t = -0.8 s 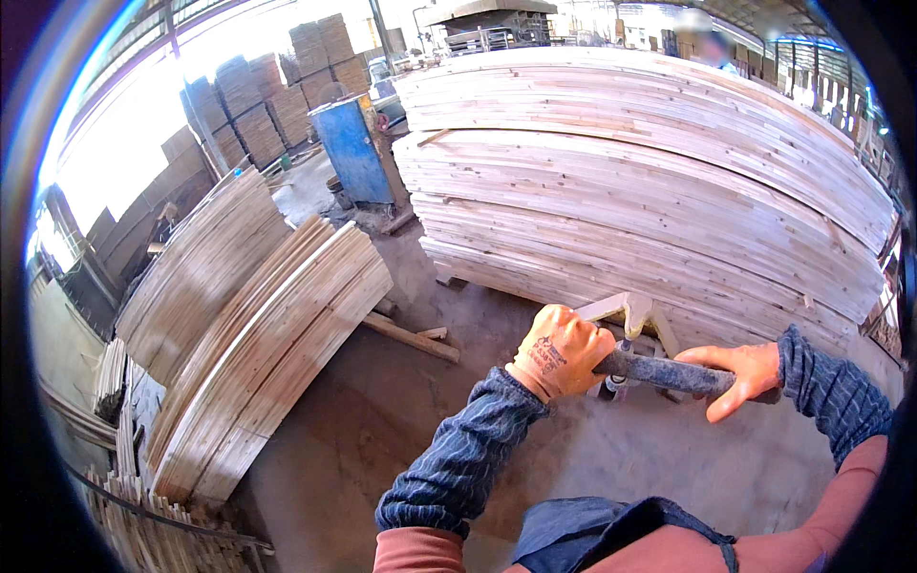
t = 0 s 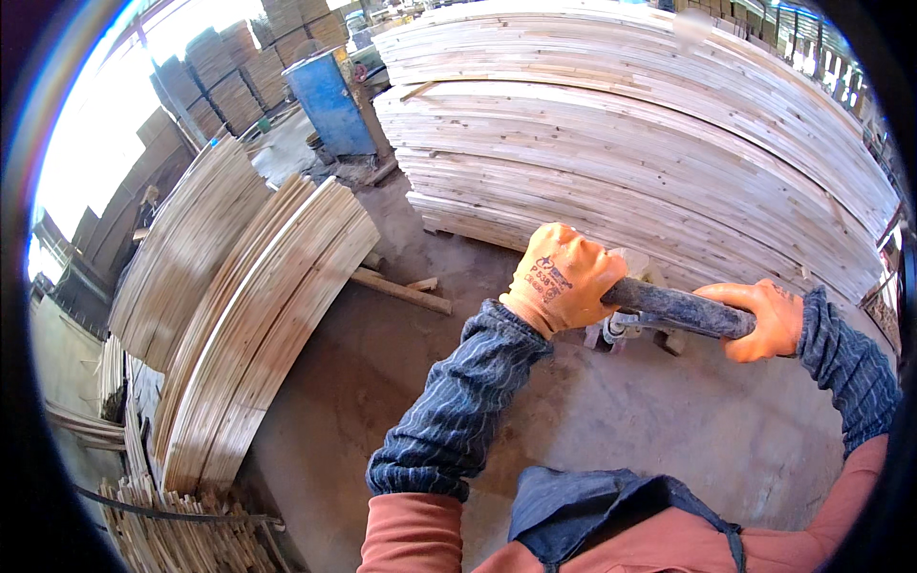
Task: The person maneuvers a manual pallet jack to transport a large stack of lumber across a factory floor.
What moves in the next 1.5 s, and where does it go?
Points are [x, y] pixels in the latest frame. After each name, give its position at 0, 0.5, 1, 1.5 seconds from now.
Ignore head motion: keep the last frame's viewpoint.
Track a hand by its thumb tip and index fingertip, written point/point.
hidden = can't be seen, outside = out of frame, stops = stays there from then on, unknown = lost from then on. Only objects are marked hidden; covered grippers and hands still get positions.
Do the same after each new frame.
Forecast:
manual pallet jack: [645, 312] [638, 284] [670, 282] [638, 246]
large stack of pale lumber: [630, 150] [637, 122] [716, 134] [766, 170]
left hand: [606, 297]/[603, 275] [591, 281]/[585, 252] [572, 259]/[586, 231] [537, 195]/[551, 169]
right hand: [735, 352]/[701, 301] [730, 337]/[692, 287] [721, 322]/[685, 277] [791, 315]/[817, 268]

